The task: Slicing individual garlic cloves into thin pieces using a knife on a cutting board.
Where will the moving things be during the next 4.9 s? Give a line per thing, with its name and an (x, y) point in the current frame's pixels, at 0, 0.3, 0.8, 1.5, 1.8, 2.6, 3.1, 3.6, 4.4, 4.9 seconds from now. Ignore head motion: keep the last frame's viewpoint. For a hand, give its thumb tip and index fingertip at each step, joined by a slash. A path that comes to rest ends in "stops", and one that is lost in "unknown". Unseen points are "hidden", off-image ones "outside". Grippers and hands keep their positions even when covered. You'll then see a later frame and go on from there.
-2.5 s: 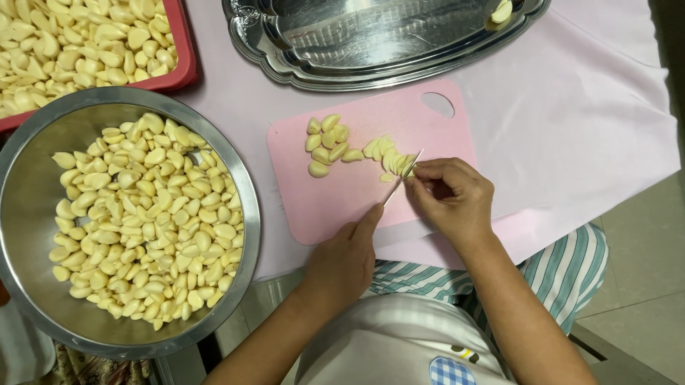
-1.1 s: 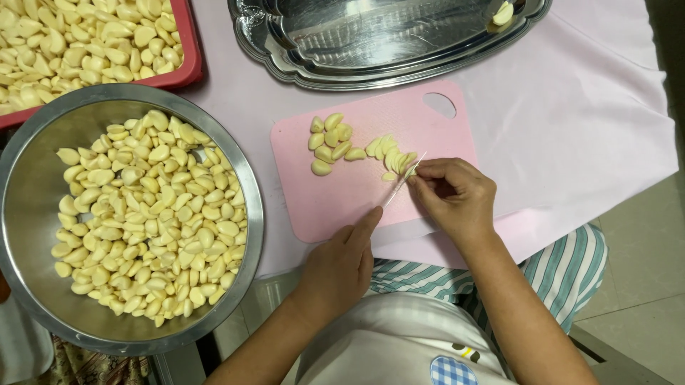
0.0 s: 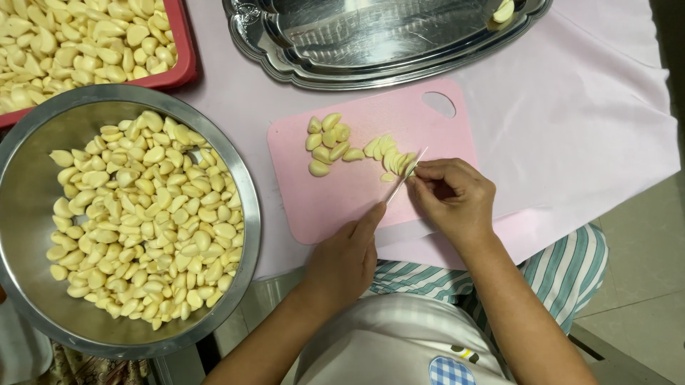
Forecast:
small kitchen knife: (400, 182) (399, 184) (396, 186) (384, 198) (382, 185) (378, 191) (374, 195) (376, 178) (418, 165) (347, 163)
peeled garlic clove: (412, 171) (413, 171) (416, 171) (438, 159) (497, 62) (499, 27) stops
peeled garlic clove: (353, 155) (353, 155) (353, 155) (353, 155) (353, 155) (353, 155) (379, 158) (417, 173) (399, 188) (411, 186)
left hand: (373, 241)/(381, 208) (371, 245)/(378, 212) (366, 242)/(373, 207) (353, 230)/(371, 205) (353, 228)/(367, 195) (354, 229)/(370, 197) (353, 232)/(371, 198) (350, 224)/(361, 194) (384, 196)/(380, 198) (330, 196)/(329, 200)
right hand: (411, 176)/(417, 174) (412, 176)/(416, 173) (413, 176)/(417, 167) (437, 165)/(443, 152) (499, 63)/(506, 54) (364, 151)/(361, 134) (379, 171)/(373, 145) (422, 185)/(416, 163) (397, 205)/(399, 182) (415, 202)/(413, 179)

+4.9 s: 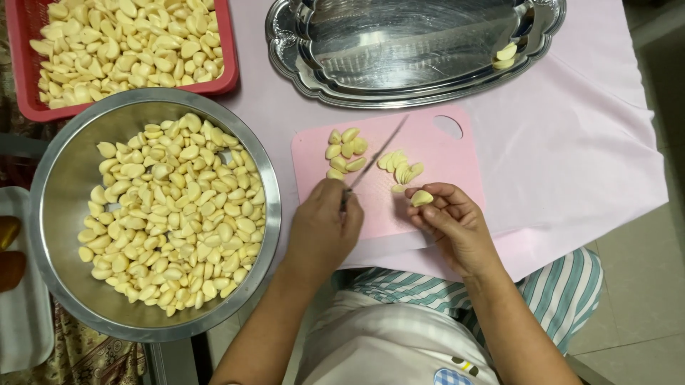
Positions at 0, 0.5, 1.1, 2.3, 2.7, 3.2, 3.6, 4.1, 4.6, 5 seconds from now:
small kitchen knife: (367, 168) (363, 183) (414, 190) stops
peeled garlic clove: (422, 198) (435, 198) (429, 186) stops
left hand: (349, 197)/(348, 201) (343, 226)/(347, 204) (387, 246)/(395, 212) (385, 251)/(396, 217) stops
right hand: (426, 210)/(425, 190) (434, 215)/(445, 183) (429, 194)/(436, 181) (427, 188)/(433, 182) stops

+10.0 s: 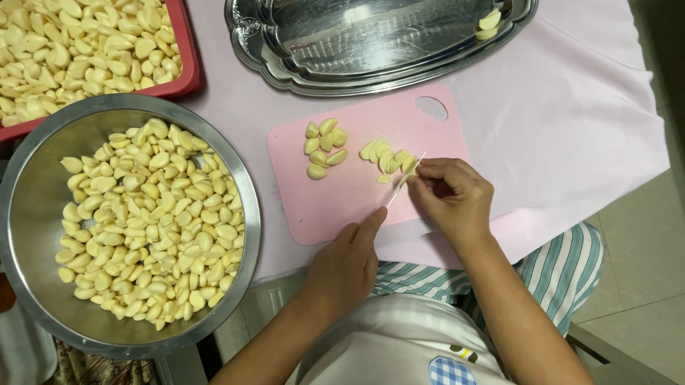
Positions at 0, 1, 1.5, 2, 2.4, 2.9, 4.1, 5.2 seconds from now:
left hand: (371, 248)/(380, 213) (377, 239)/(386, 204) (370, 244)/(380, 207) (369, 245)/(380, 209) (370, 250)/(380, 212) (374, 248)/(383, 211) (374, 243)/(383, 206) (364, 234)/(376, 203)
right hand: (411, 177)/(418, 172) (410, 176)/(417, 171) (411, 177)/(416, 171) (413, 175)/(418, 170) (415, 176)/(420, 171) (411, 174)/(419, 170) (413, 174)/(420, 168) (421, 172)/(413, 155)

